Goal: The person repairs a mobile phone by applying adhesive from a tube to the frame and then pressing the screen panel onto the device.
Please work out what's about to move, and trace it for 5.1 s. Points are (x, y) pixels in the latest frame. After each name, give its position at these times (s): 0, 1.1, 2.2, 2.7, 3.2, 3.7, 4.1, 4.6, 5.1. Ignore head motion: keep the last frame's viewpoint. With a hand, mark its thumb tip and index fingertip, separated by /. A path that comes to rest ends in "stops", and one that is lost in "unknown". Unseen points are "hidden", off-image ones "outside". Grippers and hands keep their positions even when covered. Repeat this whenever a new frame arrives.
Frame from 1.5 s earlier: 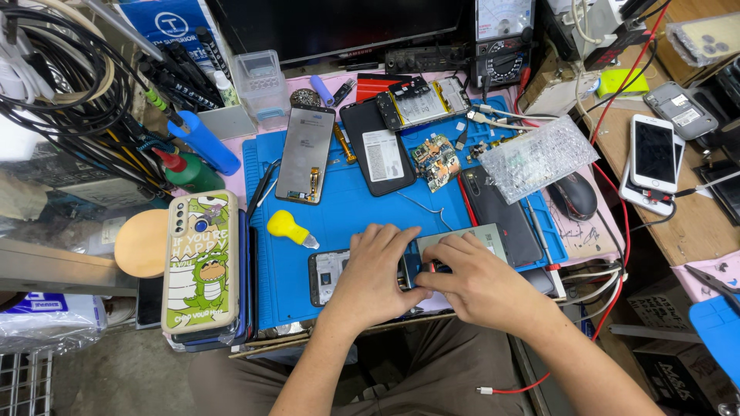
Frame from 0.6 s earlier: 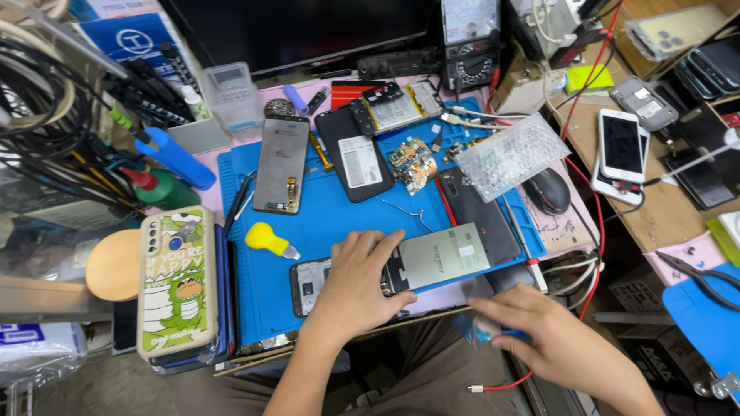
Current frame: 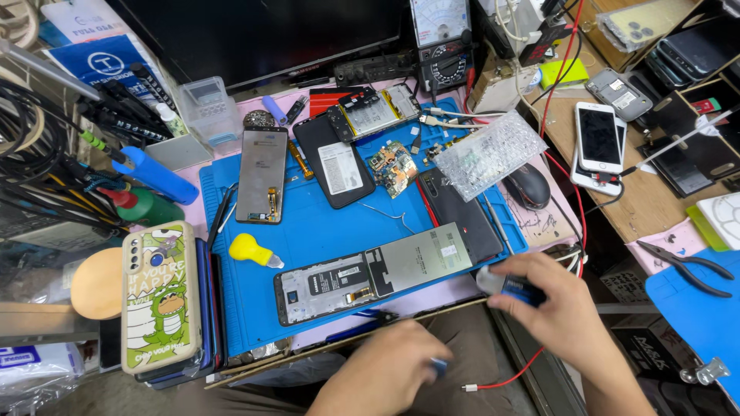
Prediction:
grey screen panel with green-tinted backing: (420, 259) (423, 245) (433, 250) (436, 250) (436, 252) (438, 245) (454, 246) stops
small blue and black tool with pale tip: (512, 289) (494, 260) (458, 205) (450, 209) (448, 225) (480, 197) (490, 165) (483, 161) (483, 161)
small blue film strip: (437, 366) (438, 393) stops
left hand: (432, 382)/(444, 361) (460, 258)/(456, 252) (458, 276)/(429, 229) (456, 275)/(428, 228) (456, 272)/(427, 224) (456, 266)/(437, 222) (454, 244)/(452, 243) (455, 242)/(459, 231) (456, 250)/(456, 237)
right hand: (490, 302)/(498, 268) (477, 261)/(474, 235) (465, 225)/(470, 221) (462, 225)/(463, 216) (458, 235)/(461, 228) (490, 216)/(495, 195) (502, 174)/(504, 164) (463, 273)/(463, 189) (460, 271)/(455, 187)

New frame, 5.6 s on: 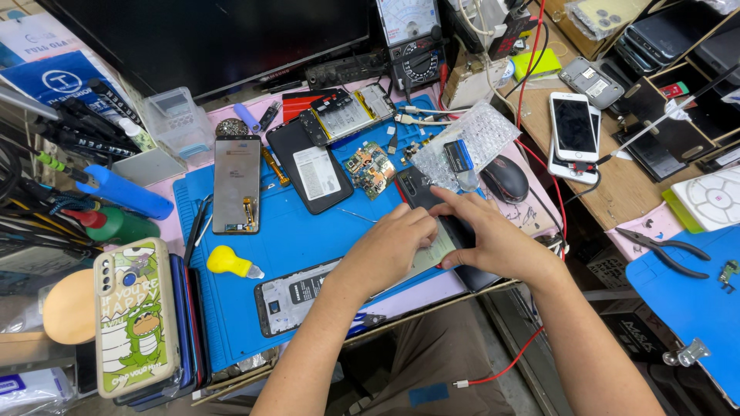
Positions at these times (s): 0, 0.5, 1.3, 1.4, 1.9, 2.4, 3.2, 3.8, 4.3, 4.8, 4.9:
grey screen panel with green-tinted backing: (429, 252) (432, 250) (406, 255) (407, 255) (408, 252) (414, 250) stops
left hand: (425, 247)/(426, 243) (432, 243)/(441, 221) (441, 324)/(435, 321) (444, 361)/(444, 347) (427, 316)/(427, 307) (423, 280)/(398, 239) (425, 280)/(398, 234) stops
right hand: (444, 272)/(432, 188) (444, 272)/(432, 189) (446, 274)/(430, 234) (446, 272)/(431, 239) (449, 271)/(435, 245) (448, 273)/(432, 250) (446, 268)/(433, 243) (445, 269)/(436, 236) (447, 263)/(440, 244) stops

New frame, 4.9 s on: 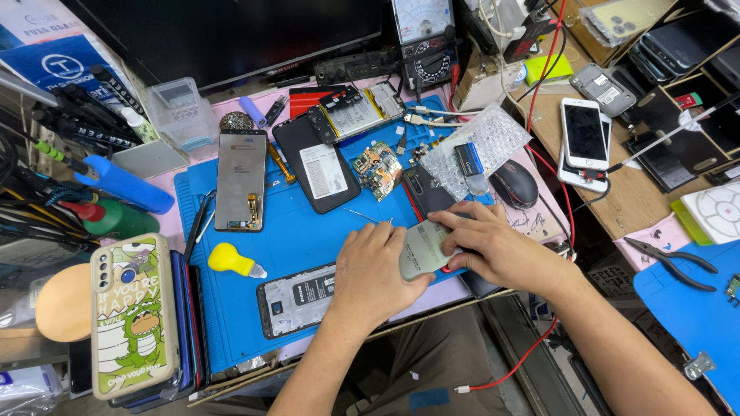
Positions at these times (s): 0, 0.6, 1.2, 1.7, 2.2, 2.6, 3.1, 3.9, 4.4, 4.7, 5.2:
thin white adhesive string: (365, 216) (365, 216) (365, 216) (365, 216) (365, 216) (365, 216) (365, 216) (377, 216) (287, 184) stops
left hand: (429, 283)/(403, 234) (430, 283)/(401, 233) (431, 284)/(401, 229) (433, 291)/(429, 254) (446, 397)/(455, 351) (405, 405)/(411, 368) (272, 354)/(256, 313) (349, 225)/(353, 217) (276, 250)/(268, 224) (319, 326)/(302, 258) (326, 332)/(308, 260)
right hand: (452, 267)/(448, 248) (451, 267)/(439, 234) (473, 246)/(482, 239) (456, 269)/(470, 254) (459, 260)/(463, 258) (439, 310)/(445, 305) (453, 266)/(461, 259) (425, 289)/(388, 226) (427, 287)/(393, 218) stops

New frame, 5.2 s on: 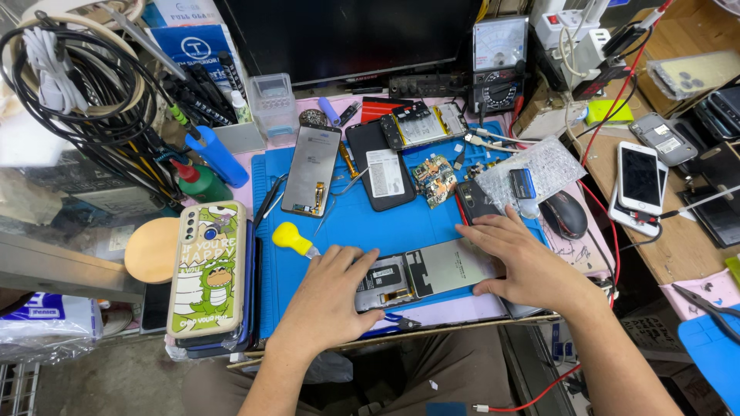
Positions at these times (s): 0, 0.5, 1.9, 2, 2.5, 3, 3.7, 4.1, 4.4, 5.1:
grey screen panel with green-tinted backing: (452, 266) (453, 251) (460, 234) stops
open phone frame with battery: (370, 283) (374, 263) (366, 254) (366, 254) (366, 254) (366, 254) (366, 254) (366, 254) (366, 254) (350, 261)
white adhesive tube: hidden hidden hidden hidden hidden (663, 346) (428, 332) (420, 307) (413, 252) (349, 240)
left hand: (380, 320)/(373, 251) (379, 302)/(371, 242) unknown
right hand: (476, 296)/(457, 225) (472, 280)/(460, 221) outside outside outside outside (432, 332)/(409, 310) (400, 332)/(395, 303) (386, 291)/(380, 255) (340, 269)/(329, 251)

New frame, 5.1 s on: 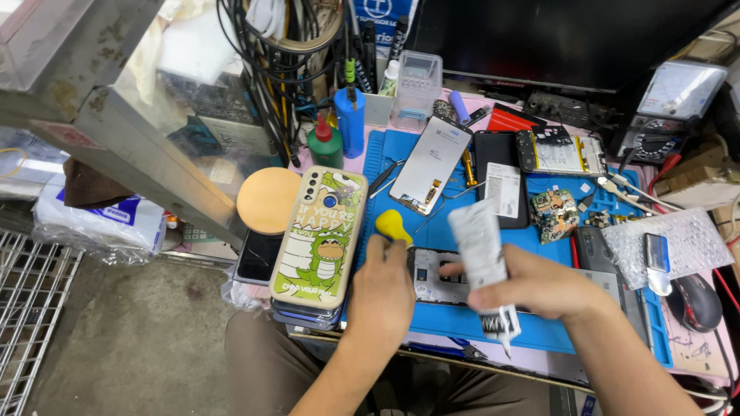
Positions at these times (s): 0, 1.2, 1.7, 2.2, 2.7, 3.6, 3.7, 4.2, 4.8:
open phone frame with battery: (445, 277) (461, 281) (458, 280) (457, 278) (456, 280) (458, 281) (458, 282) (464, 283) (468, 287)
white adhesive tube: (484, 268) (480, 328) (481, 206) (455, 215) (453, 215) (481, 217) (488, 223) (536, 237) (591, 233)
left hand: (403, 266)/(403, 245) (408, 342)/(401, 338) (445, 337)/(445, 296) (447, 322)/(441, 286) (448, 322)/(441, 287) (450, 320)/(442, 291) (450, 318)/(441, 290) (451, 319)/(445, 292) (455, 323)/(450, 294)
right hand: (472, 299)/(450, 268) (463, 360)/(450, 305) (449, 233)/(449, 209) (431, 248)/(425, 223) (424, 248)/(421, 227) (444, 243)/(439, 222) (452, 248)/(447, 228) (496, 256)/(491, 236) (548, 255)/(543, 235)

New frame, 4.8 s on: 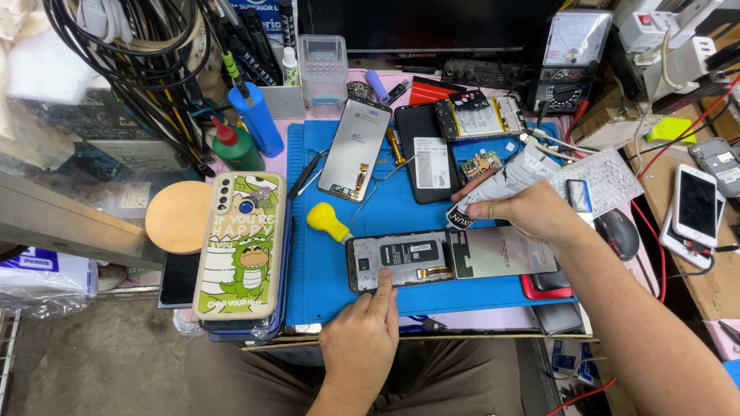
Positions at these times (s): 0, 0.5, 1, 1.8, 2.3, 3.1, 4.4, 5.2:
open phone frame with battery: (399, 260) (396, 258) (386, 251) (381, 254) (381, 254) (383, 258) (398, 260) (401, 260)
white adhesive tube: (503, 185) (512, 165) (438, 253) (408, 243) (408, 258) (415, 248) (504, 251) (525, 254)
left hand: (394, 298)/(385, 271) (391, 299)/(382, 269) (342, 307)/(327, 276) (340, 297)/(334, 277) (339, 295)/(333, 279) (341, 304)/(345, 273) (353, 311)/(359, 276) (355, 313)/(358, 277)
right hand: (470, 213)/(463, 196) (481, 198)/(476, 179) (411, 252)/(407, 243) (370, 243)/(372, 235) (368, 258)/(370, 247) (378, 262)/(381, 253) (462, 269)/(460, 258) (479, 275)/(480, 262)

